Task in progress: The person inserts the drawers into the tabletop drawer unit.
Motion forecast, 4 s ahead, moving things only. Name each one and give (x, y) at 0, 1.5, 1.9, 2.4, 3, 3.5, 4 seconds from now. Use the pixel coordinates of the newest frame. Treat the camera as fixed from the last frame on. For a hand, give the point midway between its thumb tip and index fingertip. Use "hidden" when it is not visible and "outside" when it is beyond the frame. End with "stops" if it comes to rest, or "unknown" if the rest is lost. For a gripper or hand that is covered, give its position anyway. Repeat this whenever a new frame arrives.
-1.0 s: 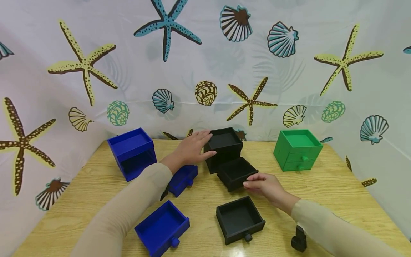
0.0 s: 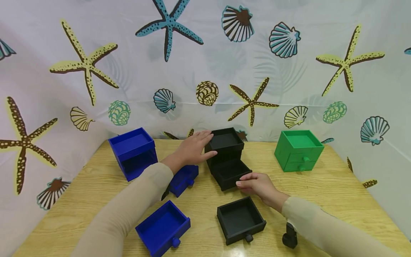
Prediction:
black drawer with knob: (231, 173) (229, 170) (229, 170) (228, 170) (227, 168) (225, 167) (224, 165)
right hand: (224, 176) (221, 174) (221, 172) (221, 172) (218, 168) (217, 164) (216, 163)

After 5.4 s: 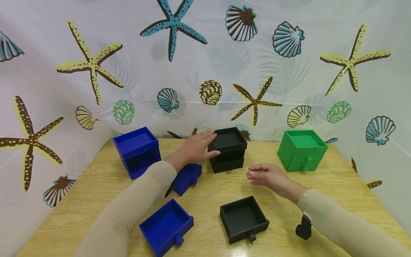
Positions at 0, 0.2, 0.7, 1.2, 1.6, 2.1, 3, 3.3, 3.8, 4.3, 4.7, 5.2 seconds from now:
black drawer with knob: (244, 218) (244, 218) (244, 218) (244, 218) (244, 218) (244, 219) (244, 217) (243, 216) (243, 204) (242, 182) (240, 174) (239, 167)
right hand: (234, 167) (239, 171) (250, 190) (248, 212) (245, 223) (240, 228) (237, 225) (237, 223) (235, 211) (233, 190) (230, 181) (229, 175)

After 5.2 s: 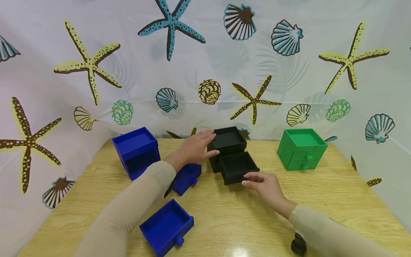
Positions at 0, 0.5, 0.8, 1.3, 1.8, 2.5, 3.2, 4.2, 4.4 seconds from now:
black drawer with knob: (238, 166) (237, 164) (235, 164) (234, 162) (233, 161) (231, 160) (230, 158) stops
right hand: (229, 175) (227, 172) (225, 171) (224, 170) (222, 167) (220, 160) (219, 158) (218, 156) (217, 155)

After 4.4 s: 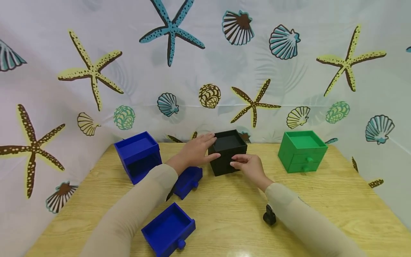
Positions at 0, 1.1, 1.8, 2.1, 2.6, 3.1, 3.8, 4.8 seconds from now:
right hand: (218, 158) (218, 157) (215, 169) (205, 174) (196, 174) (189, 177) (185, 178) (185, 179)

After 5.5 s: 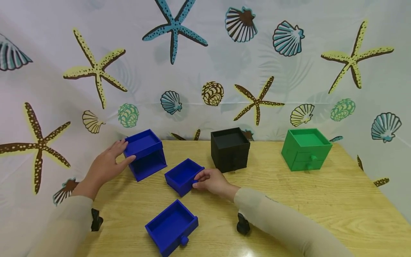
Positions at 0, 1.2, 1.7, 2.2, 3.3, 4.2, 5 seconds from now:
blue drawer with knob: (184, 176) (158, 177) (156, 175) (155, 173) (153, 172) stops
right hand: (185, 177) (161, 178) (159, 178) (157, 176) (154, 174) (156, 172) (153, 174)

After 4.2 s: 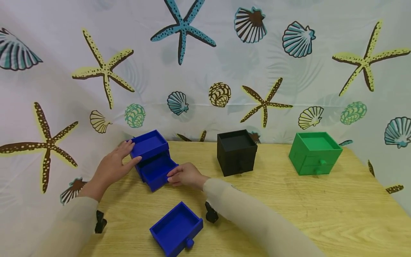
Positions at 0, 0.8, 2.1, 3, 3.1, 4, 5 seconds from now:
right hand: (161, 173) (159, 175) (158, 171) (158, 170) (158, 168) (154, 166) (167, 170)

